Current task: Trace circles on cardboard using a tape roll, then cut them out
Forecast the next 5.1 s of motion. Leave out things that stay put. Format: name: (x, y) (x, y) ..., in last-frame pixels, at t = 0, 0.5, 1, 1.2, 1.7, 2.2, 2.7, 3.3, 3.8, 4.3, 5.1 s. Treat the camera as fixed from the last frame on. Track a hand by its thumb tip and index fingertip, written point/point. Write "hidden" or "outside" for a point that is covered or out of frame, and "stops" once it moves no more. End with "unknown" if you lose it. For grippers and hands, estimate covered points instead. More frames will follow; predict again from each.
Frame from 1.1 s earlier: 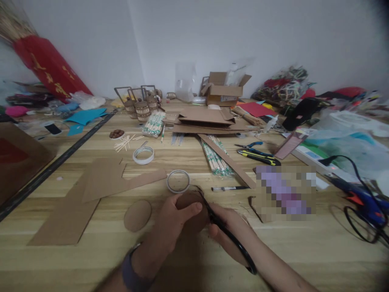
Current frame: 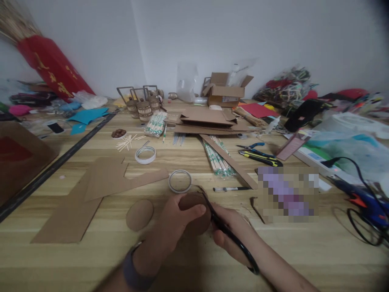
left hand: (206, 206)/(203, 198) (206, 206)/(202, 198) (204, 203)/(199, 197) (204, 204)/(200, 197) (204, 203)/(200, 196) (207, 206)/(203, 198) (207, 208)/(205, 200) (207, 208)/(204, 200) (207, 209)/(207, 200) (208, 212)/(207, 207) (204, 201)/(200, 195)
right hand: (207, 232)/(203, 223) (220, 235)/(207, 229) (216, 232)/(208, 227) (216, 230)/(208, 228) (216, 231)/(208, 230) (204, 228)/(205, 223) (216, 233)/(199, 223) (211, 229)/(204, 228) (208, 235)/(209, 229) (213, 231)/(215, 235) (206, 225)/(203, 218)

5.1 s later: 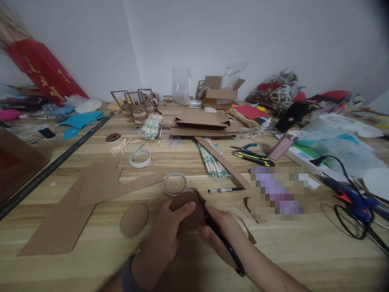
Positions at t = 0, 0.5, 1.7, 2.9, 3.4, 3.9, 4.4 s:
cardboard circle: (186, 211) (187, 213) (187, 214) (187, 217) (186, 218) (186, 222) (187, 225)
left hand: (198, 204)/(195, 198) (199, 204)/(195, 199) (198, 207)/(193, 201) (200, 213)/(200, 205) (199, 214)/(198, 207) (200, 222)/(201, 216) (200, 228)/(201, 226)
right hand: (199, 228)/(198, 221) (203, 228)/(201, 226) (209, 226)/(210, 235) (206, 237)/(194, 223) (201, 235)/(190, 221) (205, 240)/(188, 222) (206, 242)/(189, 229)

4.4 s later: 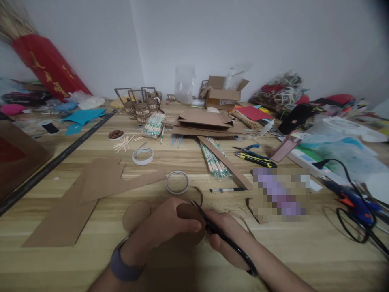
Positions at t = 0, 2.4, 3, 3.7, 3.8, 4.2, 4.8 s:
black-handled scissors: (221, 233) (226, 226) (224, 226) (227, 230) (227, 229) (225, 232) (224, 232)
cardboard circle: (190, 222) (194, 220) (195, 210) (196, 219) stops
left hand: (202, 226)/(204, 224) (200, 213)/(198, 211) (206, 207)/(201, 197) (205, 210)/(203, 207) (206, 209)/(204, 207) (206, 211)/(203, 210) (205, 210)/(201, 212)
right hand: (210, 239)/(191, 227) (201, 217)/(206, 224) (204, 214)/(207, 223) (199, 240)/(214, 220) (199, 244)/(213, 220) (195, 253)/(213, 221) (194, 246)/(213, 219)

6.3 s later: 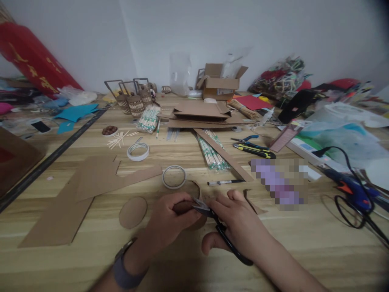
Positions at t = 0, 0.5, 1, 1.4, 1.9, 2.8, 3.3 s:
black-handled scissors: (221, 228) (221, 226) (224, 197) (185, 169) (176, 164) stops
cardboard circle: (190, 213) (189, 214) (133, 209) stops
curved cardboard scraps: (252, 203) (252, 203) (252, 203) (252, 203) (245, 202) (235, 201) (230, 235)
left hand: (201, 211)/(196, 214) (196, 206)/(192, 205) (140, 201)/(137, 191) (141, 210)/(148, 195) (197, 244)/(197, 204) (238, 249)/(228, 210) (216, 207)/(221, 201)
right hand: (194, 250)/(206, 214) (191, 245)/(209, 218) (207, 199)/(213, 185) (176, 180)/(178, 160) (169, 169)/(174, 165) (236, 218)/(235, 198) (202, 255)/(221, 212)

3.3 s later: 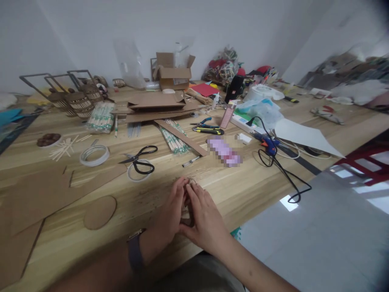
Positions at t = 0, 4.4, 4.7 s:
cardboard circle: (100, 212) (100, 212) (107, 207)
cardboard circle: (100, 214) (100, 214) (107, 210)
left hand: (178, 183)/(185, 177) (145, 248)/(149, 220) (109, 219)/(110, 199)

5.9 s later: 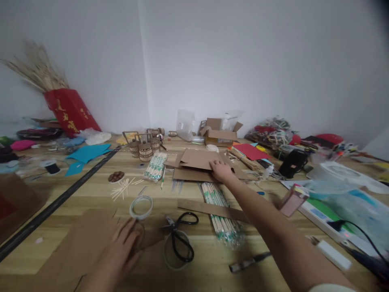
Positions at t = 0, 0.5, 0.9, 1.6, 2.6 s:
folded cardboard piece: (204, 160) (210, 149) (217, 154) (216, 159) (216, 159)
long cardboard strip: (201, 173) (203, 172) (205, 172) (196, 201) (196, 205)
right hand: (210, 171)/(210, 165) (219, 157)/(220, 153) (225, 162)/(226, 158) (222, 175)/(221, 176) (218, 182)/(217, 176)

